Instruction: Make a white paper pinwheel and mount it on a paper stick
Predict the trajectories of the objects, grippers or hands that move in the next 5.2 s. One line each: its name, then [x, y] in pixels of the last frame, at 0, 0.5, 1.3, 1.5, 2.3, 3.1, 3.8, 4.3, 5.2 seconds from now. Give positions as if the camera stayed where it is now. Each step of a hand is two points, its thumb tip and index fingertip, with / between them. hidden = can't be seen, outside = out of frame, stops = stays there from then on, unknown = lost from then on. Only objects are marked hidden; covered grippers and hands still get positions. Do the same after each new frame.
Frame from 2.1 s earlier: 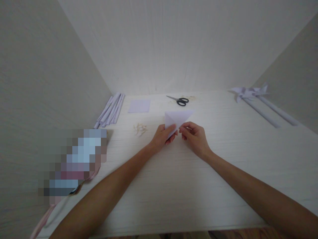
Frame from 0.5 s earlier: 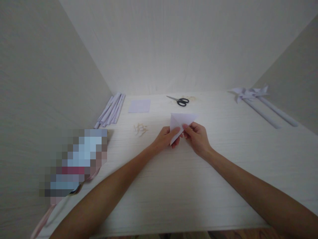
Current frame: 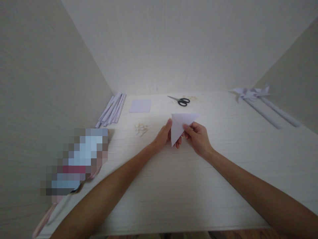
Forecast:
white square paper sheet: [180, 123] [181, 124] [178, 120] [178, 120] [176, 120] [174, 122] [179, 136] [178, 137] [180, 125]
left hand: [170, 118]/[183, 136] [185, 133]/[183, 137] [175, 121]/[176, 125] [172, 121]/[175, 124] [169, 118]/[171, 119] [161, 115]/[165, 116] [174, 122]/[172, 129] [171, 118]/[171, 126] [168, 117]/[164, 130]
right hand: [183, 125]/[185, 131] [184, 125]/[185, 131] [184, 125]/[185, 131] [185, 124]/[186, 131] [183, 126]/[186, 132] [184, 125]/[187, 135] [187, 123]/[187, 130] [189, 122]/[187, 127] [195, 117]/[199, 128]

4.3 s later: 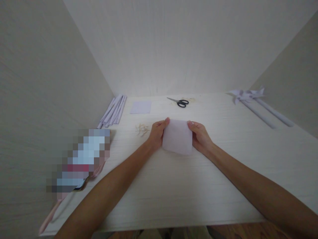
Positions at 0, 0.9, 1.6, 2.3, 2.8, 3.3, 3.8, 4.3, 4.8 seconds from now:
white square paper sheet: [177, 137] [179, 125] [167, 114] [167, 116] [171, 117] [178, 131] [179, 130] [179, 127] [171, 109]
black-handled scissors: [179, 102] [179, 102] [179, 102] [178, 100] [193, 98] [206, 125] [208, 126] [202, 127] [202, 130]
left hand: [171, 118]/[170, 127] [168, 117]/[164, 129] [166, 117]/[165, 116] [164, 117]/[165, 115] [168, 119]/[168, 118] [176, 129]/[176, 131] [175, 134]/[171, 135] [172, 129]/[169, 128] [167, 111]/[166, 113]
right hand: [188, 122]/[186, 127] [193, 118]/[198, 128] [193, 118]/[189, 120] [182, 104]/[183, 104] [189, 104]/[190, 107] [193, 135]/[195, 132] [194, 138]/[196, 132] [189, 134]/[192, 140] [193, 133]/[189, 142]

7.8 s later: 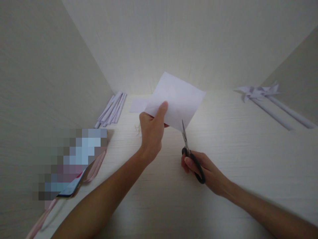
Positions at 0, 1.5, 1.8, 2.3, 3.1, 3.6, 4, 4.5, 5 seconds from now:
white square paper sheet: [175, 102] [175, 101] [175, 102] [174, 101] [176, 102] [179, 106] [180, 108] stops
left hand: [170, 103]/[168, 107] [169, 102]/[168, 109] [170, 103]/[168, 109] [169, 103]/[168, 109] [169, 106]/[169, 110] [172, 108]/[171, 115] [173, 111]/[171, 119] [174, 112]/[172, 114] [173, 112]/[171, 114]

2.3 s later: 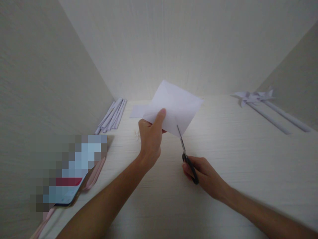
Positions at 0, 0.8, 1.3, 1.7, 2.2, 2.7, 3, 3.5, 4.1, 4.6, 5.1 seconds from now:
white square paper sheet: [172, 108] [174, 109] [176, 112] [178, 114] [179, 115] [178, 115] [177, 116] [178, 117] stops
left hand: [167, 110]/[166, 115] [167, 112]/[167, 116] [170, 115]/[170, 121] [171, 118]/[170, 125] [172, 118]/[170, 120] [171, 118]/[170, 120] [171, 118]/[170, 123] [172, 119]/[172, 124] [173, 120]/[173, 125] [173, 120]/[173, 126] [172, 120]/[173, 128]

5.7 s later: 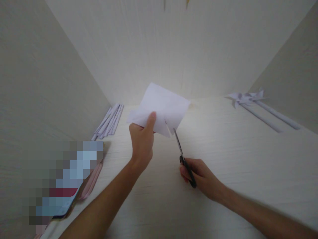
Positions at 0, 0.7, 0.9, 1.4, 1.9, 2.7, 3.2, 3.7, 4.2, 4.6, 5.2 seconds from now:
white square paper sheet: [160, 110] [176, 134] [177, 132] [189, 125] [182, 129] [164, 109] [167, 114] stops
black-handled scissors: [183, 157] [207, 141] [206, 142] [210, 145] [206, 147] [185, 162] stops
left hand: [158, 114]/[157, 115] [172, 128]/[171, 133] [176, 129]/[173, 133] [179, 128]/[176, 135] [179, 130]/[177, 137] [159, 113]/[158, 111] [163, 116]/[163, 115] [164, 116]/[164, 117] [165, 116]/[165, 117] [165, 118]/[165, 119] [165, 117]/[165, 120]
right hand: [176, 168]/[186, 177] [191, 146]/[193, 149] [189, 148]/[193, 150] [191, 146]/[196, 152] [187, 151]/[188, 155] [178, 171]/[183, 187] [177, 171]/[184, 187] [176, 170]/[185, 187] [175, 171]/[185, 187] stops

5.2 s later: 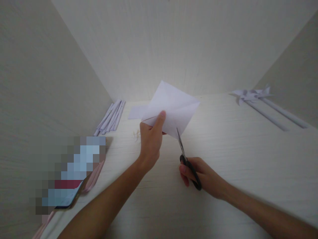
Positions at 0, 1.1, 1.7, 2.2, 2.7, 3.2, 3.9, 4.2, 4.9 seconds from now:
white square paper sheet: [170, 109] [170, 108] [170, 108] [171, 108] [173, 111] [176, 115] [177, 115] [176, 114] [178, 117]
left hand: [167, 112]/[167, 116] [167, 113]/[167, 114] [167, 113]/[167, 115] [166, 113]/[167, 116] [168, 115]/[170, 117] [172, 118]/[173, 121] [172, 118]/[173, 120] stops

